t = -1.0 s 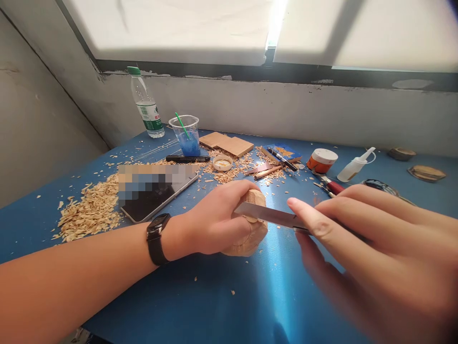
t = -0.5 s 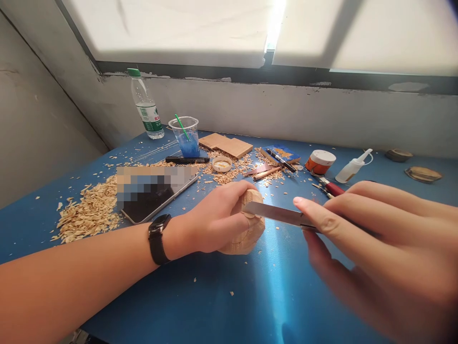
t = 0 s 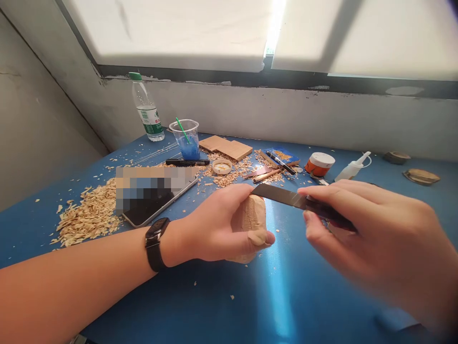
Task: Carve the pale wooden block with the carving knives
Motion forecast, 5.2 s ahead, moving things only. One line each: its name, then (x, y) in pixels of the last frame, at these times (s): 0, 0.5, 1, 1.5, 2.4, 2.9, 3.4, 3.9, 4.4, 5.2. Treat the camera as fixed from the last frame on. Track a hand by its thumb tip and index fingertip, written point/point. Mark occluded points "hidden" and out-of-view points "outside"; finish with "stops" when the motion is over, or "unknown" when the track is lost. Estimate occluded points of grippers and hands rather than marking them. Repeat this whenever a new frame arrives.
pale wooden block: (249, 224) (251, 223) (251, 223) (250, 228) (252, 220) (251, 222) (254, 223) (248, 234) (249, 238) (250, 248)
utility knife with red and blue handle: (305, 203) (292, 213) (281, 222) (281, 228) (317, 203) (277, 216) (280, 215) (281, 221) (278, 226) (281, 242)
left hand: (283, 242)/(265, 211) (284, 251)/(271, 211) (281, 238)/(264, 217) (273, 220)/(266, 211) (274, 259)/(269, 212) (276, 253)/(268, 213) (275, 272)/(278, 189) (274, 217)/(273, 198) (271, 209)/(275, 207) (267, 224)/(272, 208)
right hand: (315, 211)/(301, 205) (294, 226)/(283, 221) (288, 231)/(290, 251) (290, 235)/(278, 249) (302, 209)/(302, 192) (284, 223)/(281, 230) (281, 226)/(291, 234) (286, 230)/(302, 247) (271, 237)/(289, 249) (261, 241)/(290, 271)

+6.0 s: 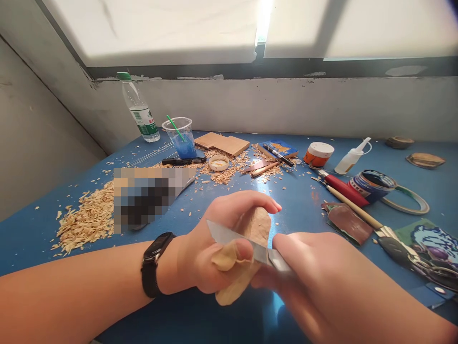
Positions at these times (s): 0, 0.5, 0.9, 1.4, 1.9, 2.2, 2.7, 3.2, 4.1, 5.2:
pale wooden block: (245, 262) (250, 259) (246, 251) (237, 239) (245, 237) (246, 237) (249, 234) (251, 232) (255, 238) (258, 251)
utility knife with red and blue handle: (274, 259) (276, 243) (275, 235) (262, 226) (267, 227) (267, 227) (269, 233) (270, 223) (276, 234) (279, 242)
left hand: (270, 252)/(285, 215) (259, 218)/(276, 206) (252, 202)/(266, 208) (248, 196)/(256, 201) (255, 214)/(262, 204) (258, 213)/(261, 203) unknown
right hand: (256, 264)/(273, 281) (274, 247)/(297, 273) (260, 244)/(297, 265) (249, 233)/(266, 255) (261, 231)/(271, 240) (266, 234)/(283, 243) (267, 243)/(280, 250) (284, 226)/(292, 244) (279, 240)/(286, 249) (288, 253)/(304, 265)

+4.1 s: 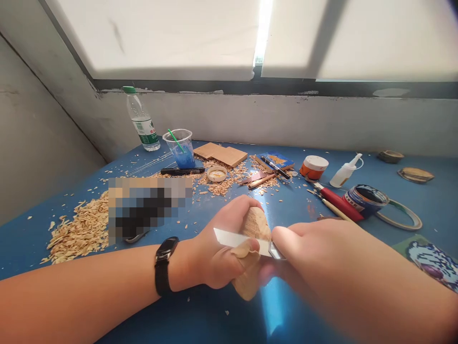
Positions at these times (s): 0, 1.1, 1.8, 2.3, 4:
pale wooden block: (250, 256) (253, 270) (252, 260) (250, 274) (249, 270)
utility knife with red and blue handle: (273, 250) (275, 259) (275, 263) (278, 254) hidden
left hand: (267, 247)/(266, 217) (274, 280)/(266, 229) (275, 293)/(265, 231) (274, 272)/(264, 232) (266, 247)/(263, 230)
right hand: (275, 257)/(282, 266) (284, 270)/(300, 284) (270, 269)/(294, 273) (258, 282)/(296, 273) unknown

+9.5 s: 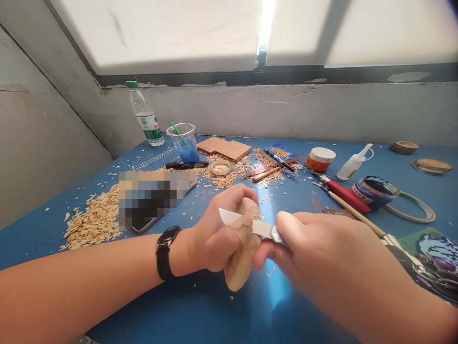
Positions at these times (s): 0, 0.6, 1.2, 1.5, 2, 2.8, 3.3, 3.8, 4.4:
pale wooden block: (243, 250) (246, 240) (246, 261) (245, 252) (246, 249) (243, 260) (244, 253) stops
utility knife with red and blue handle: (275, 233) (274, 222) (269, 245) (269, 234) (271, 225) (270, 239) (277, 216) (268, 242) (269, 235)
left hand: (259, 220)/(256, 215) (249, 207)/(248, 206) (269, 246)/(266, 225) (263, 228)/(263, 217) (258, 210)/(257, 213) (265, 243)/(261, 222) (253, 194)/(253, 216) (261, 237)/(267, 216) (263, 228)/(262, 213)
right hand: (273, 233)/(299, 255) (277, 228)/(301, 247) (259, 262)/(282, 261) (267, 247)/(292, 256) (286, 231)/(301, 254) (274, 240)/(300, 258) (265, 220)/(298, 233) (247, 263)/(279, 259) (268, 239)/(290, 254)

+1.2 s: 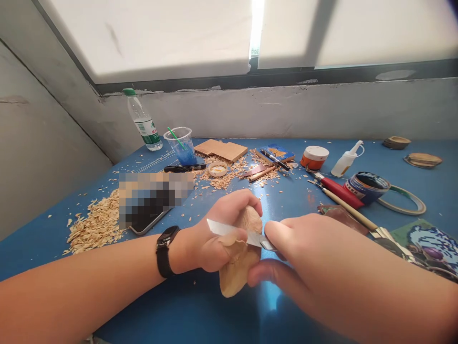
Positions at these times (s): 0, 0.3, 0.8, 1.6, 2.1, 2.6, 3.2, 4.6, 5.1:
pale wooden block: (240, 256) (240, 248) (242, 245) (238, 255) (239, 249) (237, 248) (240, 247) (239, 239) (242, 244)
utility knife with red and blue handle: (264, 242) (265, 231) (266, 223) (266, 236) (272, 213) (263, 238) (264, 232) (262, 218) (266, 228)
left hand: (259, 241)/(260, 222) (255, 224)/(257, 215) (252, 209)/(252, 211) (257, 238)/(255, 220) (245, 193)/(248, 214) (251, 232)/(261, 213) (254, 225)/(256, 211) (253, 205)/(255, 209) (248, 211)/(260, 210)
right hand: (255, 258)/(277, 256) (264, 244)/(287, 252) (280, 228)/(295, 249) (270, 236)/(294, 253) (260, 218)/(293, 230) (243, 259)/(274, 254) (264, 236)/(284, 249) (268, 227)/(285, 243) (255, 240)/(273, 249)

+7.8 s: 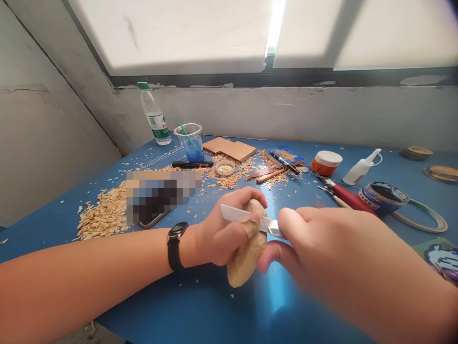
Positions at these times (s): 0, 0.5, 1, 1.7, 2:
pale wooden block: (248, 248) (252, 258) (246, 245) (240, 270) (239, 264)
utility knife with red and blue handle: hidden (274, 249) (271, 225) (267, 252) (269, 241)
left hand: (266, 219)/(266, 215) (267, 245)/(269, 220) (263, 210)/(261, 212) (273, 265)/(268, 232) (271, 232)/(264, 228)

